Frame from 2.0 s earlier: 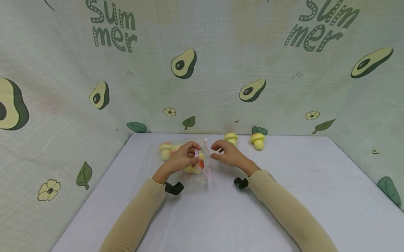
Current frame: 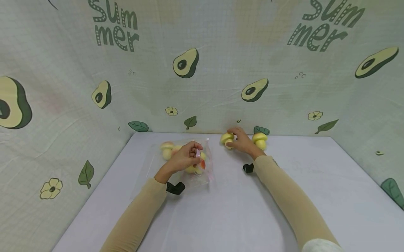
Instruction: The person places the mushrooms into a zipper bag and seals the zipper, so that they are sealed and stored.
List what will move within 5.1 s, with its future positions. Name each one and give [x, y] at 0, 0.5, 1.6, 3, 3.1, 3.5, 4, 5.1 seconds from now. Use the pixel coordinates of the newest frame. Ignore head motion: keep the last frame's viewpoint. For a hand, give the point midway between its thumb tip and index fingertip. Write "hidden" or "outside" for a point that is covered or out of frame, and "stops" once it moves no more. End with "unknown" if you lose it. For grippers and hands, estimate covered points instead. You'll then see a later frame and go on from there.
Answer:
yellow toy mushroom with reddish cap: [228, 141] [225, 141] [224, 144] [216, 160] [216, 160] [214, 162] [214, 161] [211, 164]
right hand: [229, 138] [227, 140] [225, 143] [218, 159] [217, 160] [217, 161] [218, 161] [216, 164]

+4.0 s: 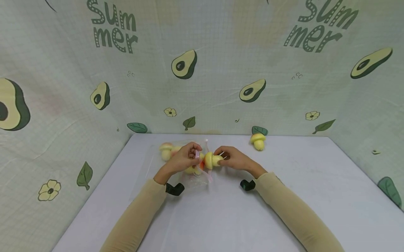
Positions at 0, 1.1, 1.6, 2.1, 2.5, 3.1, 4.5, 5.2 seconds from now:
yellow toy mushroom with reddish cap: [213, 161] [210, 164] [209, 164] [209, 165] [209, 165] [208, 165] [204, 168] [202, 168]
right hand: [217, 161] [215, 164] [215, 164] [214, 165] [214, 165] [213, 166] [209, 167] [209, 168]

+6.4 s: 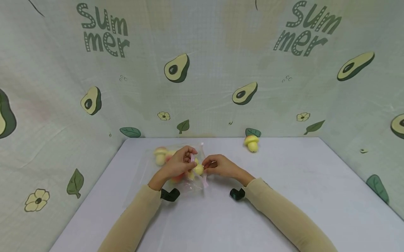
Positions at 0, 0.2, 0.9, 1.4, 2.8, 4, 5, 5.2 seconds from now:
right hand: [205, 171] [203, 173] [202, 174] [211, 164] [245, 135] [254, 138] stops

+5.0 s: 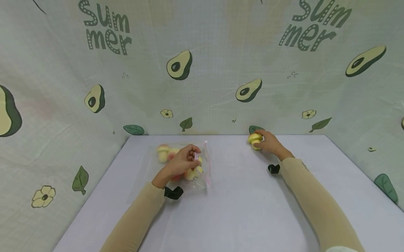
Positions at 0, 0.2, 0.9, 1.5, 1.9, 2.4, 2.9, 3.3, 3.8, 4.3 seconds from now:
yellow toy mushroom with reddish cap: [255, 141] [255, 141] [247, 141] [235, 145] [228, 149] [220, 154] [216, 159] [213, 161] [210, 163] [210, 166]
right hand: [258, 139] [258, 139] [249, 139] [237, 143] [229, 148] [222, 153] [218, 158] [215, 160] [213, 162] [212, 164]

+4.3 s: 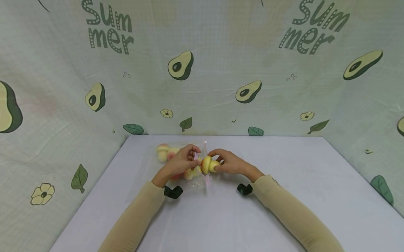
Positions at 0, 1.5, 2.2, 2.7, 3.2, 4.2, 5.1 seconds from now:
yellow toy mushroom with reddish cap: [210, 165] [206, 168] [205, 169] [204, 171] [203, 171] [200, 170] [198, 170]
right hand: [212, 164] [209, 168] [208, 169] [207, 171] [208, 171] [205, 170] [205, 169]

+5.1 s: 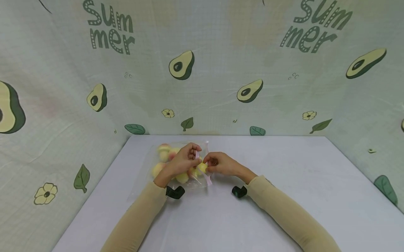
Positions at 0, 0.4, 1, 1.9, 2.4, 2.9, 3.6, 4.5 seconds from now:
right hand: [206, 169] [206, 169] [206, 169] [213, 161] [214, 160] [215, 160] [217, 155] [218, 152]

